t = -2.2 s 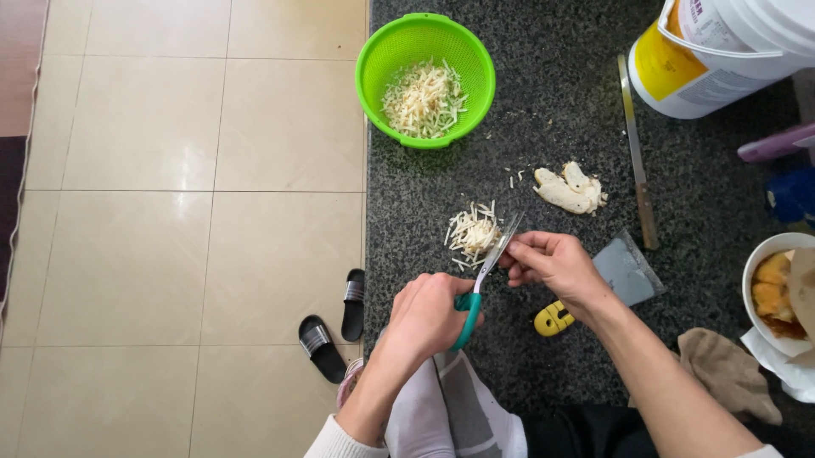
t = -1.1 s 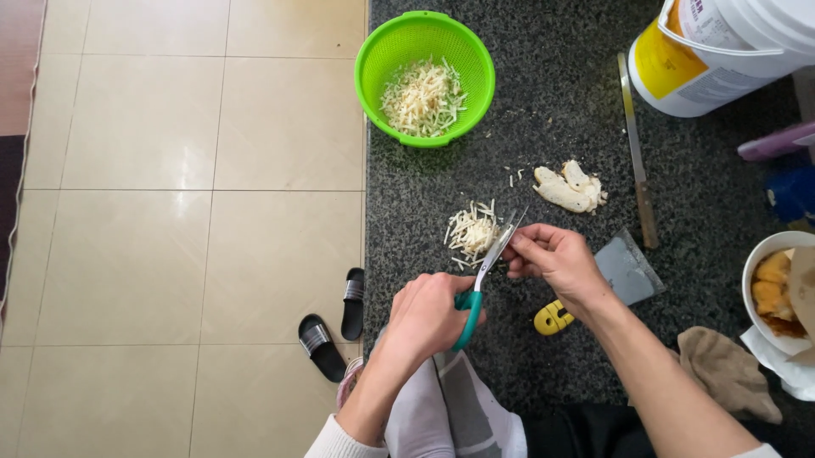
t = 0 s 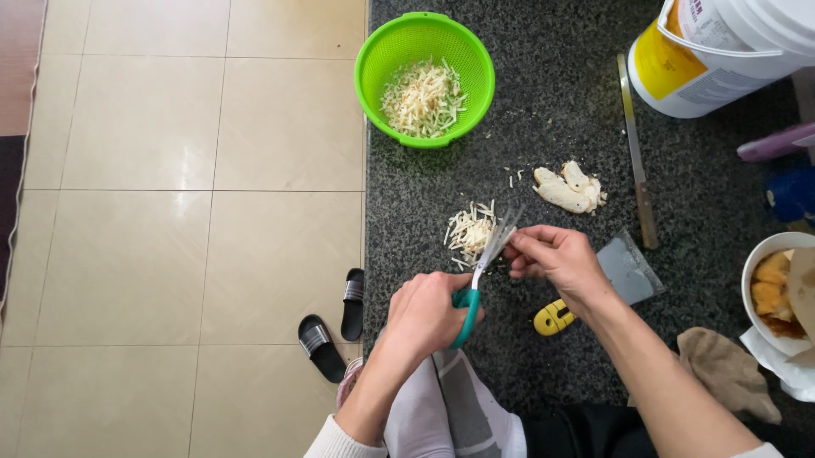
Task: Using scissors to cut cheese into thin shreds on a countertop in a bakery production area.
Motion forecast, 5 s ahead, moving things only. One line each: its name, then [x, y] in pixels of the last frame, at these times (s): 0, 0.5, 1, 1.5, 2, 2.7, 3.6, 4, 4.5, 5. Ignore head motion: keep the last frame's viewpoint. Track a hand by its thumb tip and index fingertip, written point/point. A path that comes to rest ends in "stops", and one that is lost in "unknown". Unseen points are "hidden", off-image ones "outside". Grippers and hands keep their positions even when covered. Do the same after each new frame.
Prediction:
oblong white cheese slice: [563, 197] [563, 197] [563, 197] [563, 197] [563, 197] [566, 200] [559, 214] [539, 232] [530, 249] [524, 245]
left hand: [484, 309]/[479, 289] [486, 313]/[481, 294] [484, 313]/[483, 306] [483, 314]/[477, 313] [480, 315]/[469, 314] [467, 303]/[468, 308] [488, 294]/[478, 277] [492, 301]/[483, 282] [491, 305]/[482, 279] [479, 315]/[477, 280]
right hand: [514, 239]/[511, 240] [513, 239]/[511, 240] [513, 240]/[509, 241] [511, 245]/[507, 247] [516, 242]/[514, 246] [576, 212]/[591, 194] [557, 229]/[562, 222] [533, 237]/[535, 232] [519, 240]/[522, 236] [511, 246]/[512, 242]

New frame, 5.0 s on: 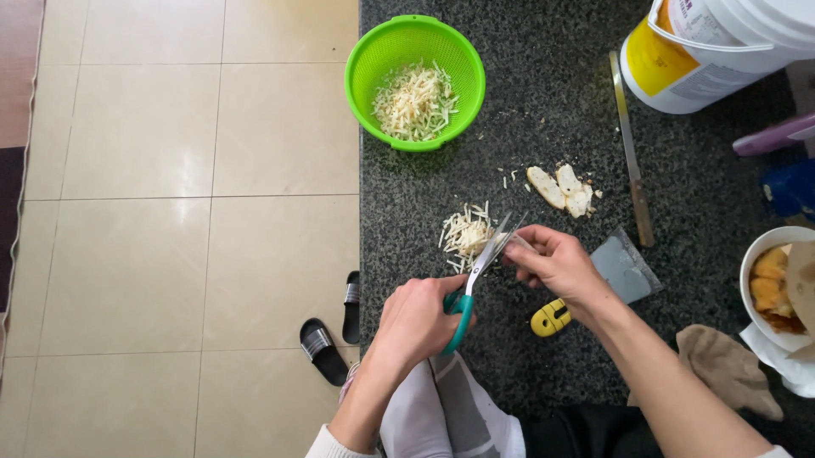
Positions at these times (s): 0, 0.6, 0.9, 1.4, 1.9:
oblong white cheese slice: [518, 247] [512, 255] [509, 263] [515, 255] [512, 252]
left hand: [473, 318]/[471, 283] [461, 313]/[466, 287] [460, 312]/[461, 295] [466, 313]/[464, 289] [460, 317]/[455, 315]
right hand: [506, 247]/[507, 243] [499, 254]/[498, 249] [493, 258]/[492, 256] [502, 245]/[501, 243] [501, 250]/[496, 253]

